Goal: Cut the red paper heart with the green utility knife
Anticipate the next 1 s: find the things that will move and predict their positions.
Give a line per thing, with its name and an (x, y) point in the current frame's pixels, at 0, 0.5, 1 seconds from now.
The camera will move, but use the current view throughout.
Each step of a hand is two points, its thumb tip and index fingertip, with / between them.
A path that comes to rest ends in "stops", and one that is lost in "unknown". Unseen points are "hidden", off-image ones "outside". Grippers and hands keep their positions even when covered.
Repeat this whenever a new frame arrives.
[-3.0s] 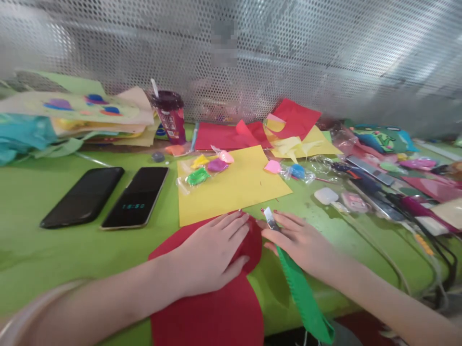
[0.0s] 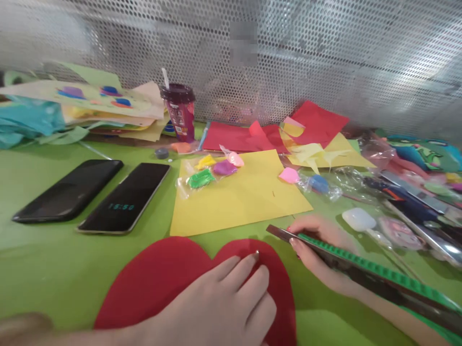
green utility knife: (361, 273) (324, 261) (319, 261)
red paper heart: (195, 303) (194, 282) (194, 286)
left hand: (270, 340)/(263, 297) (245, 303)/(275, 291) (258, 301)/(276, 286)
right hand: (292, 240)/(290, 233) (294, 249)/(291, 244) (296, 251)/(290, 246)

